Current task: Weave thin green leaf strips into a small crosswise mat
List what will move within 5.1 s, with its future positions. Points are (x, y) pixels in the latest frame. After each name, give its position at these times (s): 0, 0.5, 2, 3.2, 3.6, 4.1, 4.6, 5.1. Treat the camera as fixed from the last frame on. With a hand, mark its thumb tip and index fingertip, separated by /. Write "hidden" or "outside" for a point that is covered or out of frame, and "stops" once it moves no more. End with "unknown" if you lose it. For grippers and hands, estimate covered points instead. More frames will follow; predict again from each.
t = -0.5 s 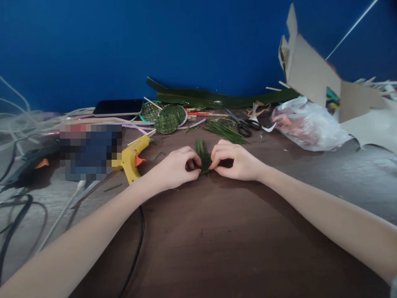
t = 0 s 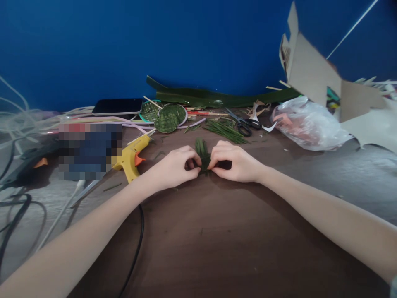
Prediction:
left hand: (197, 171)/(199, 168) (189, 162)/(197, 161) (191, 163)/(197, 160) (186, 164)/(201, 166) (190, 166)/(200, 169) (204, 166)/(198, 168) (200, 166)/(198, 169) (199, 165)/(198, 168)
right hand: (215, 168)/(213, 172) (211, 167)/(210, 171) (210, 167)/(206, 170) (210, 168)/(208, 168) (209, 166)/(212, 163) (204, 162)/(206, 162) (209, 172)/(210, 172) (206, 175)/(208, 174)

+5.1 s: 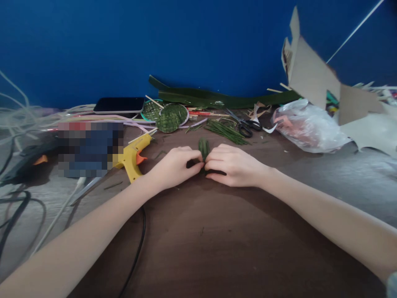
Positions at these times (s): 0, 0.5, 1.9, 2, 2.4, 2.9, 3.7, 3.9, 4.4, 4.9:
left hand: (201, 164)/(199, 168) (200, 165)/(200, 168) (201, 170)/(208, 171) (202, 169)/(207, 172) (196, 166)/(201, 169) (200, 172)/(204, 173) (194, 169)/(202, 174) (194, 169)/(204, 173) (199, 171)/(209, 169) (194, 170)/(210, 168)
right hand: (207, 175)/(209, 174) (212, 165)/(207, 168) (209, 156)/(212, 158) (209, 157)/(212, 159) (212, 164)/(212, 169) (214, 163)/(214, 169) (214, 163)/(219, 164) (212, 161)/(216, 163) (213, 156)/(209, 162) (215, 158)/(210, 160)

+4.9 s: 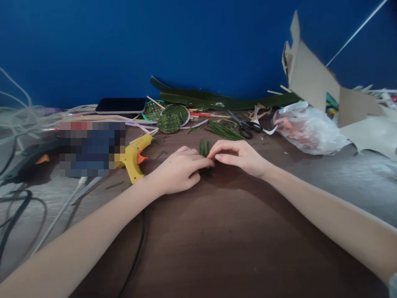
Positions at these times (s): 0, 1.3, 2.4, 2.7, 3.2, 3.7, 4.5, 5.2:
right hand: (216, 158)/(211, 161) (211, 175)/(216, 168) (212, 172)/(215, 170) (211, 174)/(215, 170) (213, 169)/(215, 171) (216, 165)/(215, 168) (215, 162)/(214, 164) (213, 160)/(214, 164)

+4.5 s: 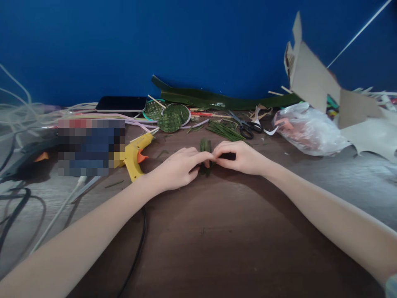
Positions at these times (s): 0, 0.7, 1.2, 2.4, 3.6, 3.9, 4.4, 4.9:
left hand: (196, 167)/(213, 163) (197, 166)/(211, 168) (196, 167)/(213, 171) (196, 166)/(202, 162) stops
right hand: (216, 162)/(215, 164) (214, 160)/(215, 163) (214, 161)/(214, 164) (213, 171)/(211, 157) (215, 163)/(215, 159) (213, 164)/(215, 162) (214, 162)/(214, 162) (215, 159)/(215, 160)

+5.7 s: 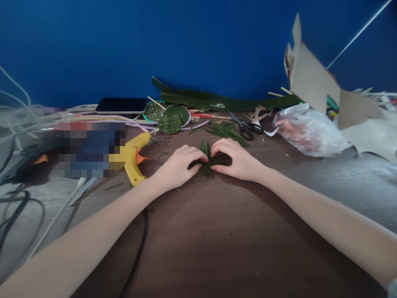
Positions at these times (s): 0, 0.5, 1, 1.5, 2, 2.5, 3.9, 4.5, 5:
left hand: (198, 164)/(207, 164) (199, 164)/(206, 163) (199, 164)/(206, 163) (199, 164)/(206, 163) (196, 164)/(205, 159) (193, 164)/(205, 158) (192, 164)/(204, 159) (190, 154)/(200, 153) (189, 155)/(199, 153)
right hand: (213, 168)/(214, 160) (212, 168)/(215, 161) (221, 159)/(217, 162) (223, 158)/(216, 166) (223, 162)/(218, 165) (219, 164)/(217, 162) (220, 162)/(215, 163) (231, 139)/(231, 138) (235, 137)/(233, 140)

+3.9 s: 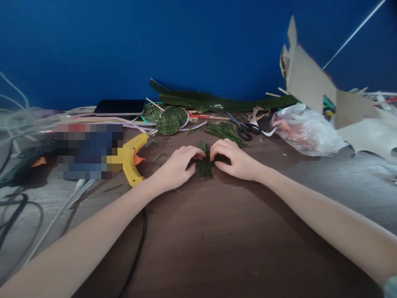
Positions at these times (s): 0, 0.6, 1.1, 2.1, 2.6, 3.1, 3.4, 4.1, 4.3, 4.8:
thin green leaf strip: hidden hidden (221, 134) (216, 132) (210, 135) (209, 134) (209, 134) (209, 137) (208, 138) (206, 147)
left hand: (190, 165)/(203, 160) (188, 155)/(198, 154) (188, 156)/(197, 154) (184, 157)/(194, 153) (185, 160)/(194, 148) (195, 156)/(197, 147) (200, 156)/(198, 144) (200, 159)/(197, 147) stops
right hand: (218, 163)/(214, 163) (229, 140)/(230, 139) (233, 138)/(231, 141) (227, 138)/(224, 139) (222, 144)/(217, 138) (222, 142)/(217, 138) (222, 142)/(217, 138) (221, 143)/(216, 139) (220, 143)/(215, 142) (218, 147)/(212, 149)

